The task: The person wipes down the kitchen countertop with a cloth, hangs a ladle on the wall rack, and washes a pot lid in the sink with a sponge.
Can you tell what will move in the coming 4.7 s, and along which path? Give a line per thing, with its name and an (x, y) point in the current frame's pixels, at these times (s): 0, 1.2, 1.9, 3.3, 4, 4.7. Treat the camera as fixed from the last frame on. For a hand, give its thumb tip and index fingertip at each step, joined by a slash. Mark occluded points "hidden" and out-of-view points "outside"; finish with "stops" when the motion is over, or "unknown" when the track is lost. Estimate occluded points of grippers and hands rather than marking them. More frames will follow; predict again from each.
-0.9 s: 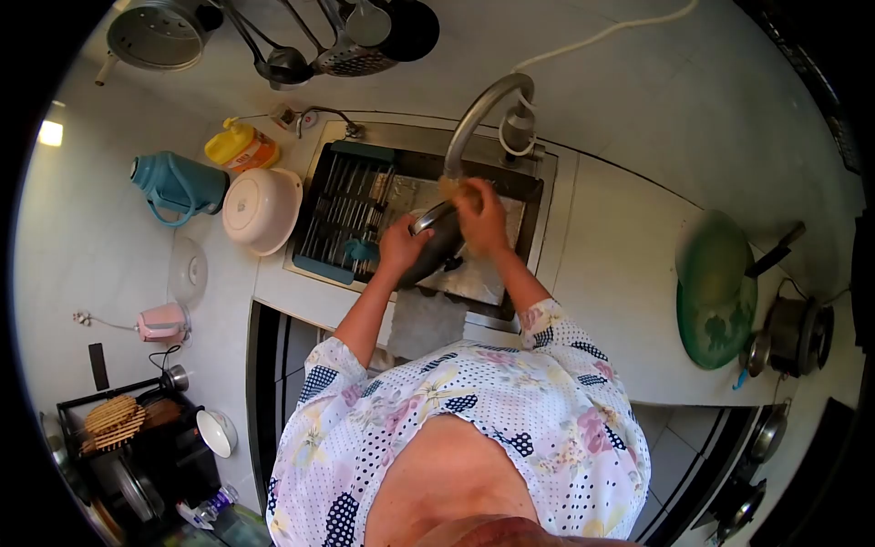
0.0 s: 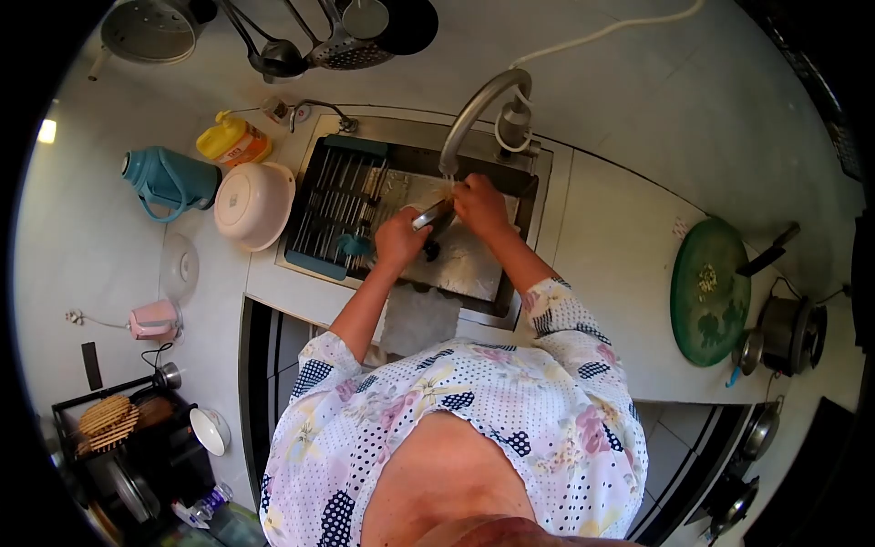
left hand: (429, 228)/(417, 219) (422, 222)/(408, 218) (415, 233)/(401, 230) (410, 239)/(391, 224) (418, 236)/(405, 227) (422, 241)/(408, 234)
right hand: (460, 201)/(454, 195) (450, 205)/(450, 193) (449, 194)/(452, 189) (473, 173)/(470, 180) (451, 184)/(455, 188) (445, 189)/(449, 191)

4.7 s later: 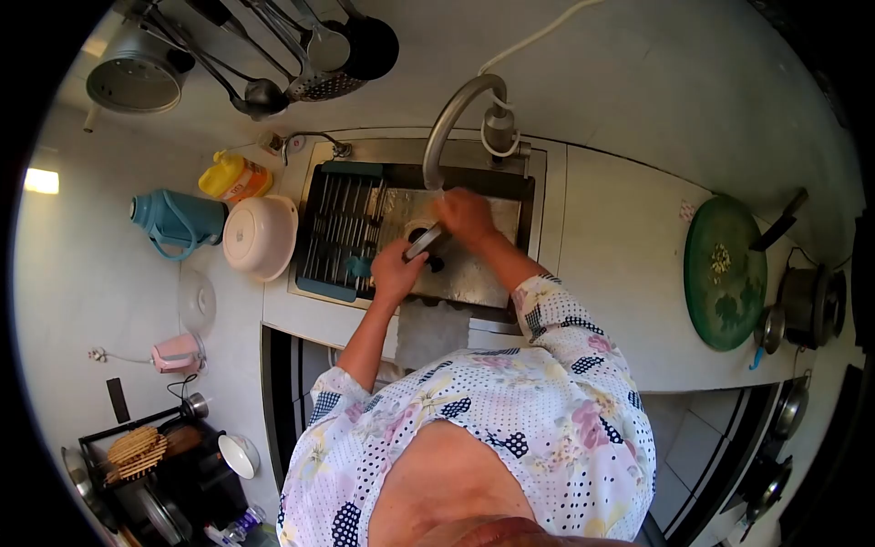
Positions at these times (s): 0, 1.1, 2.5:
metal pot lid with black knob: (427, 241) (436, 235) (408, 235)
tan dish sponge: hidden (450, 197) (404, 218)
right hand: (441, 202)/(446, 203) (455, 189)/(460, 197) (411, 226)/(412, 207)

